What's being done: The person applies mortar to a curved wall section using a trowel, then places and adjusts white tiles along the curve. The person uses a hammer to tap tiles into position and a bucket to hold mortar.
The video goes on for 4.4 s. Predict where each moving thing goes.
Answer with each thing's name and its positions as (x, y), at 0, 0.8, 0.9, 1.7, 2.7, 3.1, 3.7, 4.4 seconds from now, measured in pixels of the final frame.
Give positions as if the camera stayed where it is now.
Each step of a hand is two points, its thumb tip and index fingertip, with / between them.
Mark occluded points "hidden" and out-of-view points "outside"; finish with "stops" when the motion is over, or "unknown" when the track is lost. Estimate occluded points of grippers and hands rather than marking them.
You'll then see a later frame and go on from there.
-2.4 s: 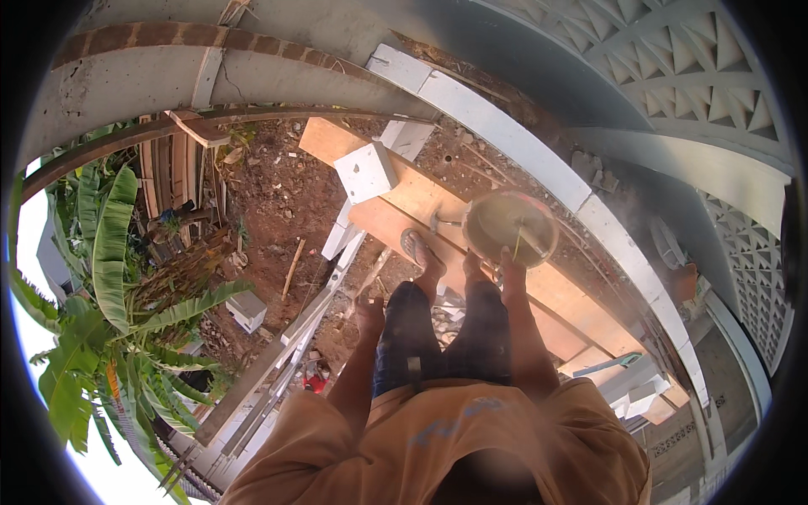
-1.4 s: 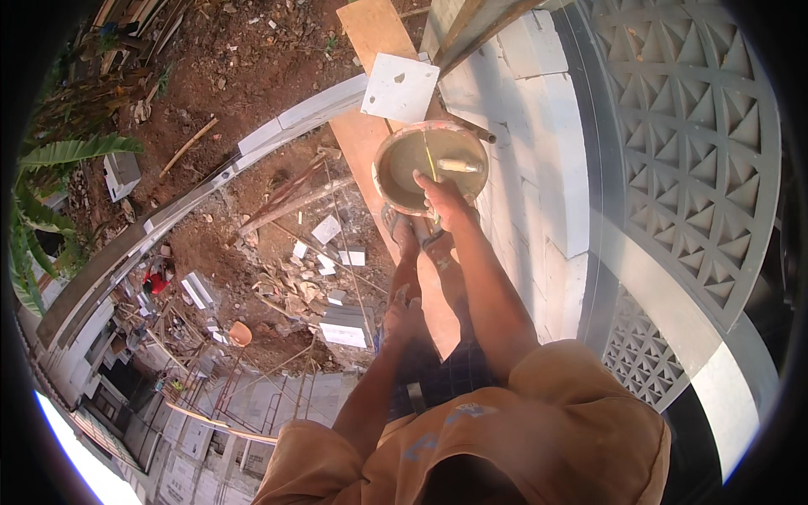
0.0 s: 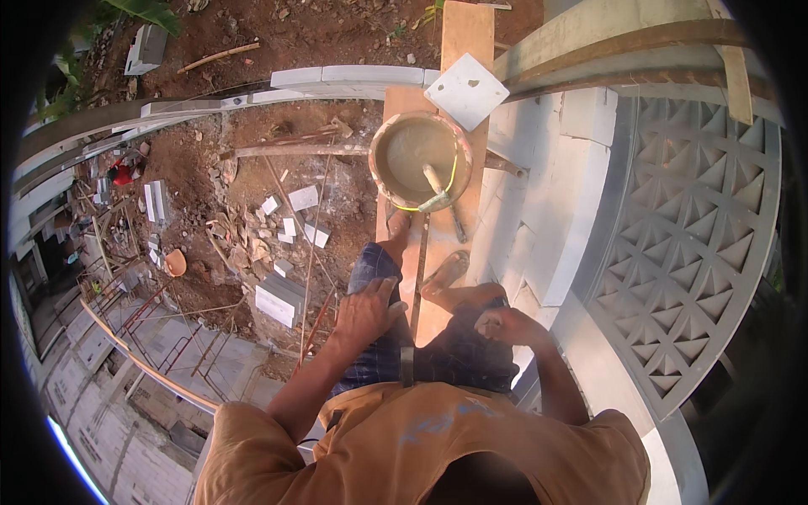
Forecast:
mortar bucket with yellow handle: (420, 162) (428, 191) (428, 192) (441, 188) (436, 194) (436, 191) stops
trowel with wooden handle: (432, 178) (443, 171) (443, 172) (495, 177) (624, 120) (618, 116) (610, 137) (614, 114)
left hand: (404, 305)/(390, 278) (402, 139)/(371, 109) (402, 139)/(370, 109) (411, 146)/(389, 115) (425, 177)/(412, 143) (433, 178)/(424, 145) (433, 183)/(423, 149) (436, 189)/(431, 156)
right hand: (483, 332)/(482, 327) (454, 193)/(455, 183) (460, 194)/(462, 182) (507, 216)/(510, 201) (610, 140)/(624, 137) (605, 138)/(618, 134) (615, 153)/(612, 151) (623, 126)/(619, 125)

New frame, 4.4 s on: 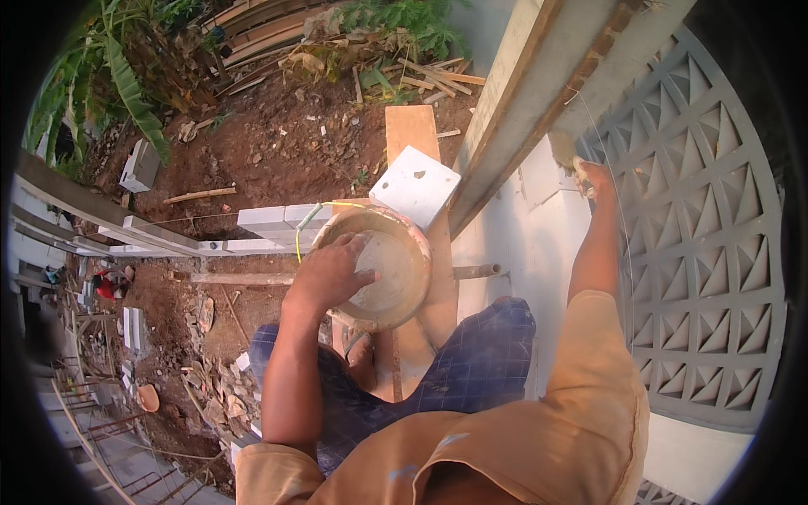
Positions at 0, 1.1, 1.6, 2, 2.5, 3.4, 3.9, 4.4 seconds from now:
trowel with wooden handle: (567, 154) (561, 157) (568, 153) (573, 154) (584, 183) (384, 247) (411, 259) (582, 194)
left hand: (373, 277)/(361, 236) (366, 294)/(358, 249) (372, 298)/(367, 253) (376, 297)/(368, 254) (365, 293)/(357, 251) (320, 261)/(320, 273) (316, 262)/(319, 272) (317, 261)/(309, 254)
right hand: (580, 159)/(576, 163) (579, 170)/(573, 173) (583, 161)/(577, 165) (582, 181)/(590, 175) (574, 226)/(584, 217) (409, 283)/(403, 269) (448, 297)/(444, 280) (576, 232)/(584, 221)

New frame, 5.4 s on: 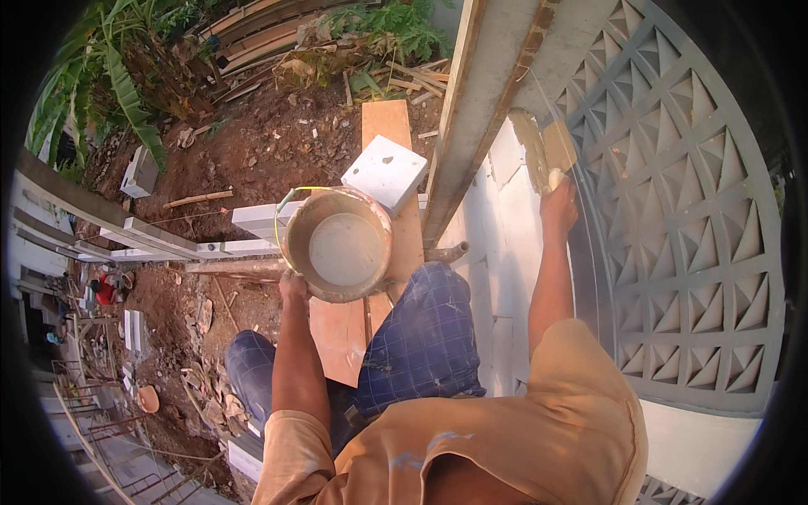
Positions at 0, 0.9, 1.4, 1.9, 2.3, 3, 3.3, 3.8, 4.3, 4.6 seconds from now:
mortar bucket with yellow handle: (338, 244) (345, 243) (367, 274) (348, 271) (341, 272) (338, 272) (341, 271) (343, 274) (354, 276) (351, 271)
trowel with wooden handle: (558, 151) (464, 210) (383, 263) (396, 250) (569, 221) (585, 261) (577, 229) (547, 207) (374, 262) (381, 269)
left hand: (301, 273)/(295, 260) (317, 267)/(314, 261) (347, 288)/(333, 279) (301, 274)/(308, 272) (287, 274)/(300, 275) (289, 272)/(298, 278) (286, 275)/(303, 277) (287, 274)/(303, 277) (322, 273)/(321, 282) (309, 270)/(309, 274)
right hand: (545, 186)/(560, 175) (488, 272)/(497, 246) (415, 279)/(407, 268) (439, 291)/(437, 271) (562, 266)/(572, 250) (567, 309)/(583, 293) (571, 268)/(576, 257) (542, 254)/(559, 234) (410, 291)/(405, 276) (416, 303)/(415, 284)

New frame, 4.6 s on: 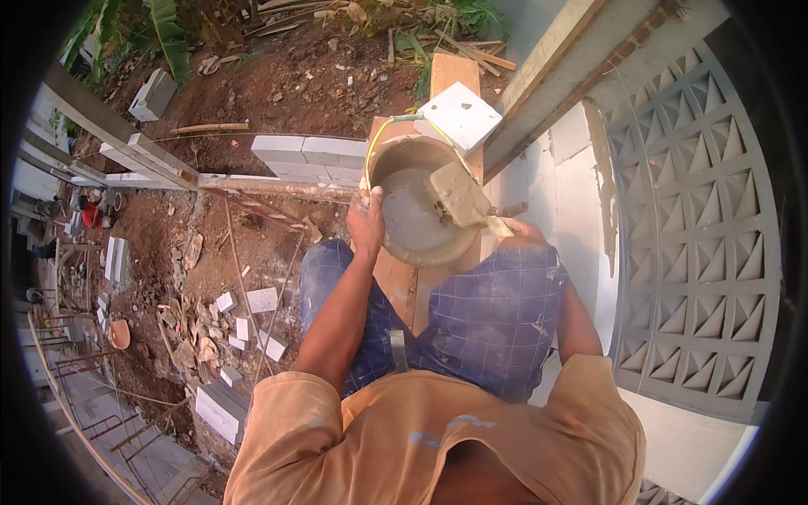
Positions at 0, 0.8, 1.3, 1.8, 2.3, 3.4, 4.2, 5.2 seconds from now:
mortar bucket with yellow handle: (423, 199) (389, 198) (394, 201) (392, 200) (440, 204) (385, 195) (410, 201) (412, 196)
trowel with wooden handle: (465, 199) (622, 300) (623, 312) (634, 238) (459, 204) (605, 366) (588, 232) (559, 230)
left hand: (379, 188)/(368, 197) (336, 185)/(341, 199) (347, 188)/(345, 206) (346, 192)/(342, 192) (413, 195)/(392, 193) (340, 185)/(333, 197) (369, 187)/(357, 192) (373, 190)/(359, 197)
right hand: (501, 239)/(494, 222) (606, 344)/(623, 332) (601, 353)/(615, 344) (612, 282)/(627, 274) (463, 248)/(472, 219) (584, 413)/(603, 404) (582, 298)/(597, 280) (566, 300)/(569, 276)

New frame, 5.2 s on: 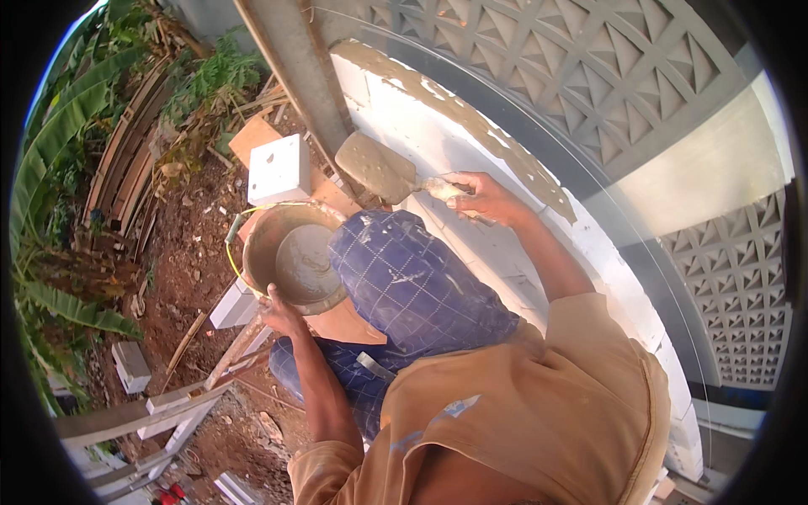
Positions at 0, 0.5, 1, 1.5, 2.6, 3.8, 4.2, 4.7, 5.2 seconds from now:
mortar bucket with yellow handle: (298, 258) (287, 267) (292, 268) (295, 269) (302, 264) (287, 272) stops
trowel with wooden handle: (385, 170) (596, 231) (627, 259) (598, 201) (323, 234) (652, 310) (635, 264) (586, 198) (280, 250)
left hand: (269, 285)/(273, 295) (254, 293)/(259, 305) (258, 296)/(267, 311) (260, 291)/(276, 307) (269, 291)/(267, 303) (256, 300)/(246, 305) (255, 298)/(252, 307) (255, 302)/(262, 311) (252, 315)/(251, 320)
right hand: (451, 208)/(440, 185) (617, 285)/(625, 261) (632, 315)/(642, 295) (608, 261)/(619, 242) (374, 233)/(358, 220) (646, 357)/(659, 342) (636, 315)/(648, 297) (598, 260)/(610, 240) (306, 254)/(302, 245)

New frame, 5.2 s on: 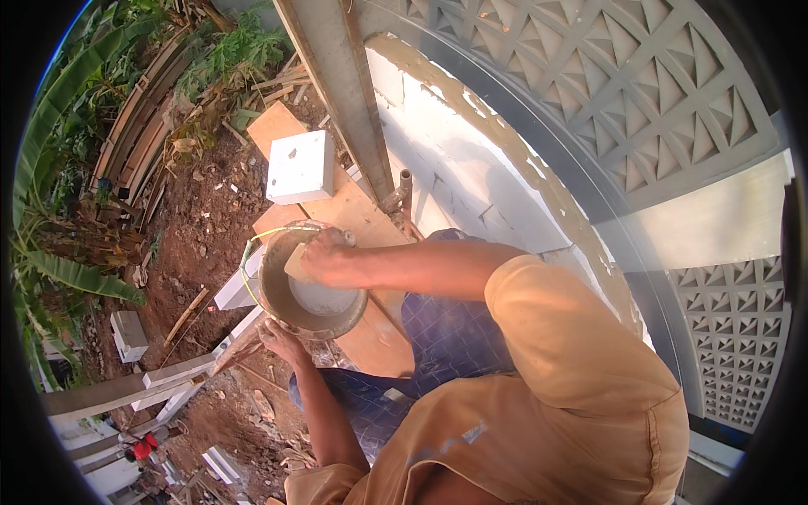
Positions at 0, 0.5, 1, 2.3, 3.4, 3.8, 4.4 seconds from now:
trowel with wooden handle: (303, 261) (338, 266) (338, 266) hidden hidden hidden hidden
left hand: (269, 320)/(267, 323) (369, 450)/(368, 423) (285, 397)/(309, 374) (579, 364)/(561, 360) (668, 500)/(665, 490) (628, 503)/(622, 493) (616, 504)/(605, 494)
right hand: (332, 273)/(328, 262) (491, 369)/(481, 353) (602, 427)/(598, 408) outside outside outside outside

